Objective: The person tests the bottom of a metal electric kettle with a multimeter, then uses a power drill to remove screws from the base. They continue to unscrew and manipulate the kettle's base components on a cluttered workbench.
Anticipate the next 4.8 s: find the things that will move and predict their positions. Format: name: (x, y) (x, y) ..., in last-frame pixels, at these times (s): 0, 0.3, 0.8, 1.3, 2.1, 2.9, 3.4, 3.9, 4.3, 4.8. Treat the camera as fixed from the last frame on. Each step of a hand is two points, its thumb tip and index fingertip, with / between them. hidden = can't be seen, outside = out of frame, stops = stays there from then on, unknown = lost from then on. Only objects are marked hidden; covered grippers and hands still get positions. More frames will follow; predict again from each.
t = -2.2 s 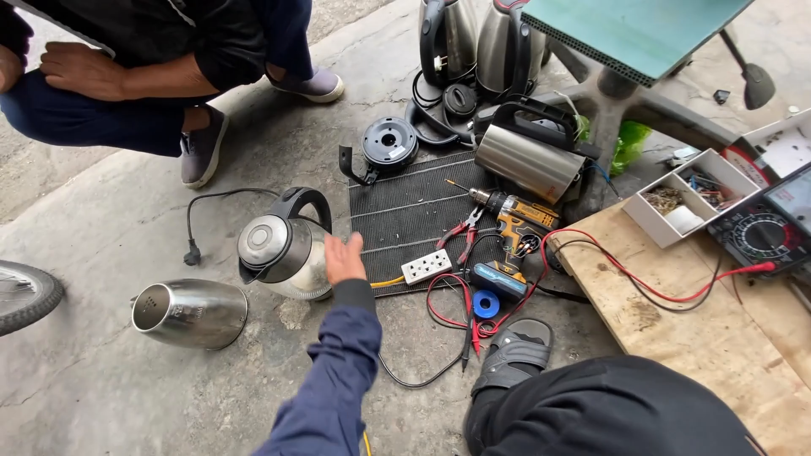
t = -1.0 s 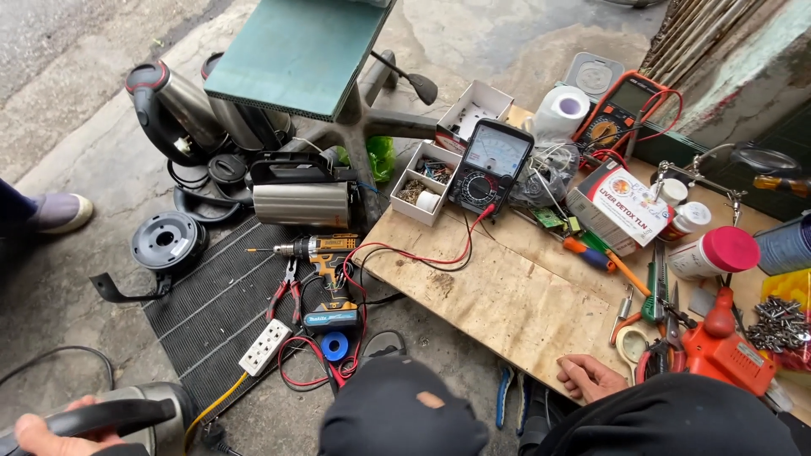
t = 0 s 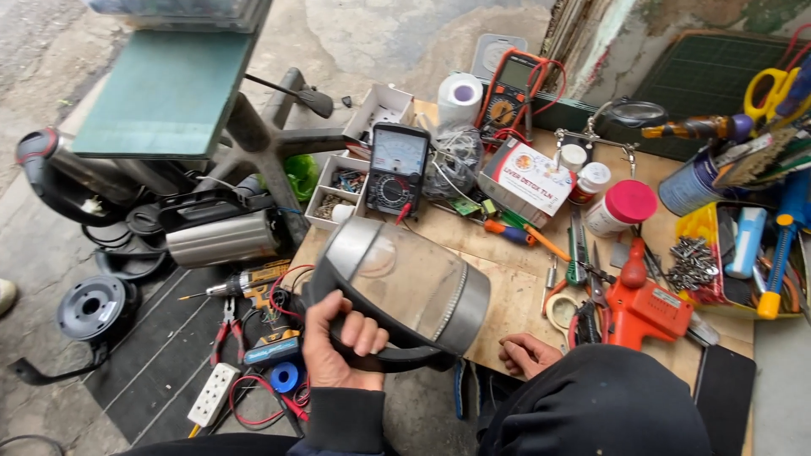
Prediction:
glass and steel electric kettle: (399, 289) (429, 289) (424, 298) (423, 303) (409, 294) (413, 287) (419, 287) (414, 274) (433, 258) (439, 264)
left hand: (338, 295)/(345, 311) (365, 305)/(374, 312) (358, 321)/(370, 327) (339, 330)/(356, 335) (367, 354)/(386, 345) (370, 352)/(390, 345) (369, 353)/(392, 344) (408, 349)/(427, 349) (406, 341)/(428, 338) (404, 343)/(426, 340)

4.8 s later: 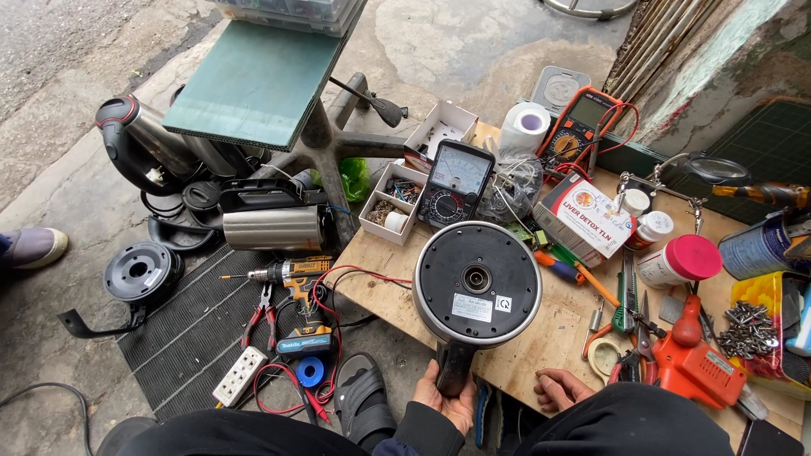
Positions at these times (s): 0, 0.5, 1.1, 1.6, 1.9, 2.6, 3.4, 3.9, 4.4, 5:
glass and steel electric kettle: (475, 288) (481, 284) (499, 294) (503, 300) (504, 302) (511, 304) (508, 311) (487, 300) (514, 310) (511, 311)
left hand: (431, 361)/(452, 362) (433, 359)/(454, 360) (451, 373)/(480, 372) (456, 376)/(489, 377) (459, 376)/(489, 388) (462, 379)/(492, 388) (465, 381)/(499, 387) (447, 380)/(455, 380) (443, 376)/(446, 371) (422, 368)/(434, 363)
right hand: (544, 378)/(536, 373) (543, 380)/(535, 375) (530, 287)/(539, 244) (523, 286)/(549, 255) (529, 291)/(546, 258) (541, 297)/(549, 257) (540, 302)/(553, 255) (533, 286)/(530, 257) (583, 299)/(561, 284) (568, 304)/(558, 280)

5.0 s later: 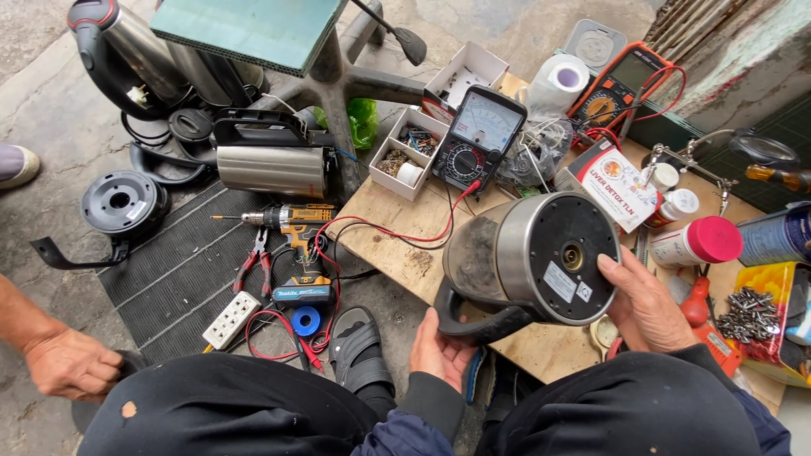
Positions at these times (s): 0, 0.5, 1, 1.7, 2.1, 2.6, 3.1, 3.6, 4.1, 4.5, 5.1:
glass and steel electric kettle: (532, 263) (528, 263) (503, 247) (498, 245) (502, 245) (526, 249) (522, 253) (517, 298) (507, 301) (507, 301) (522, 296)
left hand: (431, 313)/(441, 309) (431, 318)/(443, 317) (436, 323)/(449, 324) (449, 324)/(462, 326) (446, 334)/(445, 340) (513, 295)/(454, 234) (498, 293)/(443, 236) (485, 252)/(459, 218) (349, 148)/(356, 135) (357, 276)/(346, 270) (355, 264)/(344, 247)
right hand: (602, 258)/(589, 235) (601, 255)/(591, 225) (589, 238)/(578, 204) (586, 238)/(572, 201) (590, 238)/(574, 201) (578, 244)/(565, 211) (597, 253)/(577, 221) (569, 405)/(565, 381) (665, 341)/(645, 323) (661, 299)/(644, 263) (546, 318)/(522, 283)

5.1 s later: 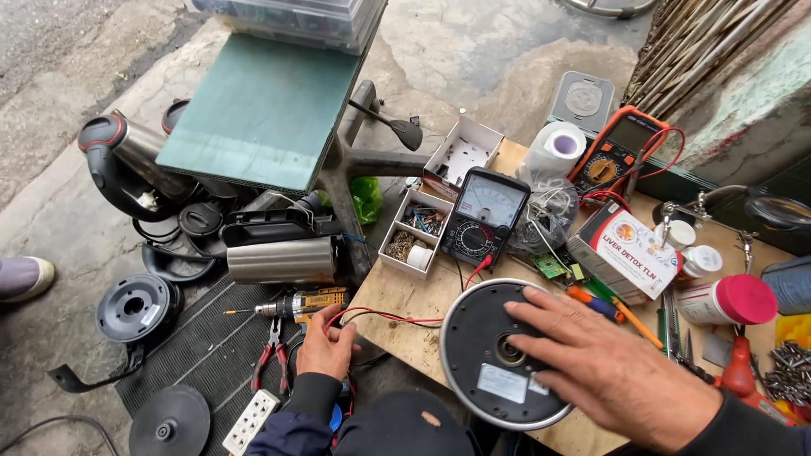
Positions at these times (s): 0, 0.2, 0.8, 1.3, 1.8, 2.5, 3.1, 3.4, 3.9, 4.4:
glass and steel electric kettle: (511, 355) (554, 367) (546, 369) (540, 342) (559, 380) (591, 389) stops
red multimeter probe with lead: hidden hidden hidden hidden hidden outside (297, 419) (156, 446) (460, 393) (486, 417)
black multimeter probe with lead: hidden hidden hidden hidden hidden outside (368, 447) (386, 434) (415, 413) (359, 365)
left hand: (350, 326)/(339, 308) (385, 317)/(376, 283) (459, 227)/(460, 194) (452, 228)/(449, 198) (460, 209)/(456, 186) (421, 191)/(412, 169) (140, 292)/(180, 318) unknown
right hand: (536, 377)/(508, 342) (596, 384)/(567, 359) (590, 392)/(554, 361) (573, 372)/(552, 349) (598, 424)/(576, 387) (427, 284)/(413, 303) (391, 454)/(358, 376) outside (480, 419)/(436, 377) (534, 404)/(484, 395)

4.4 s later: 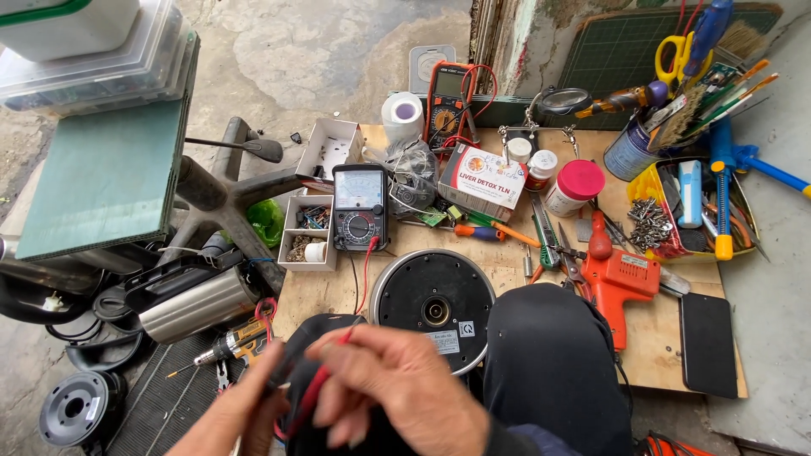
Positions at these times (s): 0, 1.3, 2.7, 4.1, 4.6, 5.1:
red multimeter probe with lead: (322, 376) (533, 359) (476, 310) (456, 334) stops
black multimeter probe with lead: (274, 384) (297, 354) (275, 338) (322, 356) (329, 358) (337, 349)
left hand: (273, 397)/(280, 350) (257, 354)/(285, 325) (284, 331)/(284, 312) (321, 354)/(333, 346) (331, 351)/(342, 338) (333, 346)/(344, 337)
right hand: (333, 348)/(310, 359) (534, 360)/(499, 321) (440, 287)/(437, 277) (422, 323)/(423, 312) (427, 325)/(424, 318) (420, 322)/(418, 320)

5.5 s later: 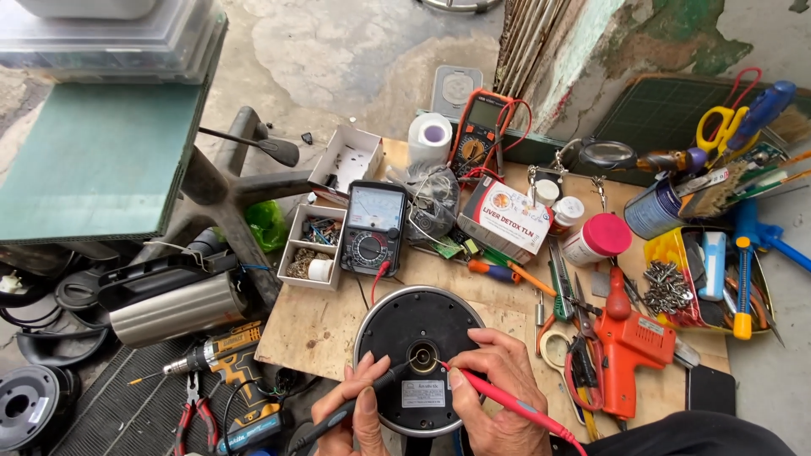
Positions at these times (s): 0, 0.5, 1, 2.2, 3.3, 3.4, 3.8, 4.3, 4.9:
glass and steel electric kettle: (421, 358) (421, 358) (421, 358) (425, 355) (458, 345) (459, 351) (488, 349) (474, 327) (457, 331)
red multimeter probe with lead: (501, 396) (492, 399) (493, 401) hidden hidden hidden outside hidden hidden
left hand: (363, 389)/(370, 386) (365, 399)/(378, 377) (369, 397)/(378, 385) (376, 324)/(374, 285) (406, 321)/(392, 291) (410, 328)/(397, 296) (112, 399)/(102, 336) (237, 388)/(237, 384) (271, 362)/(254, 384)
right hand: (457, 374)/(451, 371) (463, 374)/(457, 368) (462, 373)/(459, 367) outside/(461, 449) unknown

